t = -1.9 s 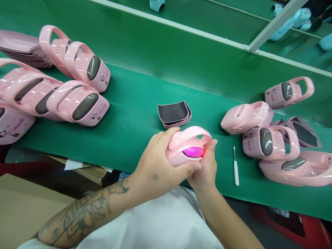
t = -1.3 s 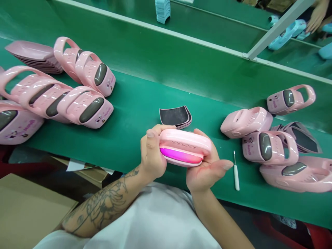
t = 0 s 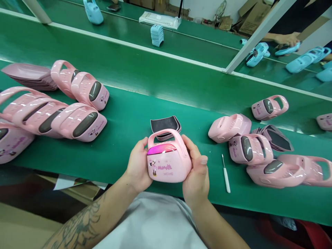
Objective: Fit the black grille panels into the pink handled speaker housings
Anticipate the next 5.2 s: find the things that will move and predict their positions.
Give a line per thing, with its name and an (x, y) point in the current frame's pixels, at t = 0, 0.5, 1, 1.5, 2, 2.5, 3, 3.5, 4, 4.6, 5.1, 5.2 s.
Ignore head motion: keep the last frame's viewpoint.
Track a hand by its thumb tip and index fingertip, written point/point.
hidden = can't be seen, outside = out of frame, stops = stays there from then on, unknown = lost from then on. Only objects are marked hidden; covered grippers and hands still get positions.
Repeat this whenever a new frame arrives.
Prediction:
pink handled speaker with glowing light strip: (168, 160) (171, 163) (174, 165) (171, 174) (177, 172) (180, 173) (185, 174) (184, 175) (186, 170) (183, 169) (169, 155) (170, 159)
left hand: (153, 137)/(167, 141) (162, 146)/(171, 151) (157, 164)/(151, 145) (171, 189)/(179, 153) (179, 182)/(181, 153) (183, 186)/(183, 158) (186, 190)/(186, 164) (193, 190)/(188, 165) (189, 186)/(185, 164) (184, 179)/(185, 162) (176, 161)/(170, 143) (171, 167)/(167, 140)
right hand: (205, 155)/(181, 137) (197, 153)/(180, 139) (165, 192)/(180, 149) (172, 199)/(174, 153) (182, 185)/(182, 152) (186, 184)/(185, 153) (188, 189)/(180, 154) (190, 188)/(180, 153) (199, 160)/(185, 155) (192, 150)/(179, 157) (176, 176)/(184, 148) (167, 182)/(184, 148)

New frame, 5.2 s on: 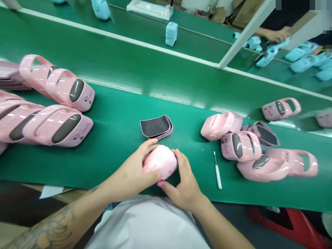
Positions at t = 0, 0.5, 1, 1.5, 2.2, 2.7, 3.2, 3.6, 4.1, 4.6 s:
pink handled speaker with glowing light strip: (161, 163) (173, 186) (138, 160) (133, 161) (120, 165) (123, 174) (132, 179) (149, 180) (150, 179) (153, 179)
small white screwdriver: (217, 173) (217, 173) (183, 174) (160, 187) (149, 193) (179, 179) (184, 142) stops
left hand: (161, 171)/(158, 142) (178, 223)/(175, 153) (153, 181)/(132, 137) (147, 180)/(123, 141) (143, 176)/(105, 157) (97, 172)/(123, 149) (110, 162)/(145, 165) (129, 161)/(159, 166) (155, 173)/(150, 151) (160, 173)/(153, 155)
right hand: (158, 185)/(175, 150) (203, 174)/(194, 168) (186, 173)/(175, 164) (156, 187)/(142, 169) (148, 194)/(136, 172) (177, 180)/(163, 172) (171, 170)/(168, 151) (152, 207)/(146, 152) (154, 199)/(155, 151) (152, 200)/(158, 151)

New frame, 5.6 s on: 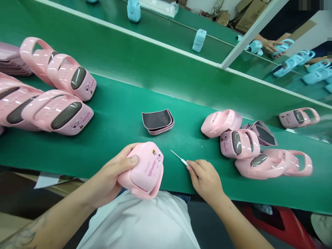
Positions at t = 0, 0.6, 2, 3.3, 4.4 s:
pink handled speaker with glowing light strip: (144, 169) (150, 166) (145, 170) (143, 174) (140, 180)
small white screwdriver: (183, 161) (191, 141) stops
left hand: (136, 155)/(146, 148) (152, 166)/(148, 142) (152, 194)/(151, 147) (157, 205)/(147, 153) (156, 212)/(147, 160)
right hand: (188, 167)/(185, 163) (152, 183)/(164, 144) (148, 209)/(153, 146) (144, 207)/(156, 148) (145, 216)/(155, 150)

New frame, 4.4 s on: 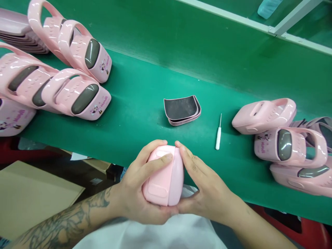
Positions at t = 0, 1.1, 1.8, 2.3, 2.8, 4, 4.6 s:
pink handled speaker with glowing light strip: (164, 176) (159, 171) (163, 156) (187, 155) (185, 155) (168, 145) (182, 148)
left hand: (181, 213)/(174, 158) (170, 216)/(159, 142) (160, 189)/(143, 132) (183, 182)/(178, 131) (169, 167)/(173, 135) (144, 116)/(165, 124) (166, 131)/(172, 132)
right hand: (166, 210)/(183, 146) (157, 199)/(172, 138) (202, 176)/(188, 147) (206, 184)/(192, 138) (211, 184)/(200, 143) (155, 185)/(189, 132) (173, 178)/(201, 132)

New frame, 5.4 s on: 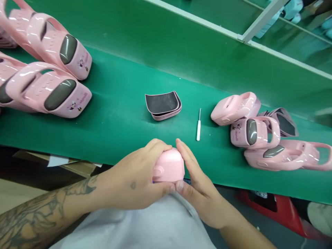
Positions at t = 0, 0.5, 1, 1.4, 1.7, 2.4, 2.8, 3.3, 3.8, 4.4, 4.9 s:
pink handled speaker with glowing light strip: (168, 167) (176, 176) (180, 173) (177, 157) (178, 166) (178, 169) (161, 149) (152, 147) (152, 148) (156, 146) (156, 146)
small white screwdriver: (199, 127) (199, 127) (199, 127) (199, 127) (199, 127) (199, 127) (199, 127) (200, 123) (194, 135) (182, 161) (182, 162)
left hand: (174, 183)/(175, 154) (181, 188)/(188, 163) (188, 188)/(188, 155) (177, 174)/(173, 155) (177, 173)/(178, 163) (177, 170)/(175, 153) (164, 164)/(167, 143) (159, 169)/(159, 138) (161, 167)/(159, 140) (156, 158)/(155, 135) (157, 159)/(155, 137)
right hand: (173, 186)/(178, 146) (181, 192)/(181, 151) (183, 190)/(186, 150) (186, 157)/(179, 141) (181, 153)/(172, 146) (192, 158)/(177, 154) (198, 127)/(190, 123) (198, 126)/(201, 118) unknown

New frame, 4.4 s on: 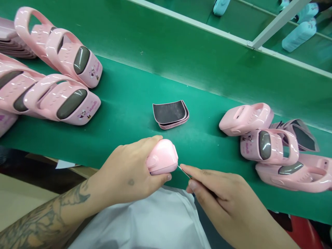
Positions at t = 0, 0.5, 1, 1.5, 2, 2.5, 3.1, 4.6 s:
small white screwdriver: (191, 178) (191, 178) (191, 179) (186, 175) (182, 171) (180, 168) (177, 166) (179, 164)
left hand: (163, 171)/(163, 145) (164, 171)/(163, 147) (164, 172)/(162, 146) (174, 169)/(166, 146) (175, 165)/(166, 146) (176, 163)/(166, 152) (177, 166)/(165, 152) (171, 169)/(173, 149)
right hand: (192, 181)/(174, 167) (190, 181)/(171, 164) (192, 179)/(173, 165) (200, 184)/(177, 168) (190, 178)/(179, 171) (193, 177)/(179, 168) (195, 170)/(182, 164) (195, 173)/(188, 168)

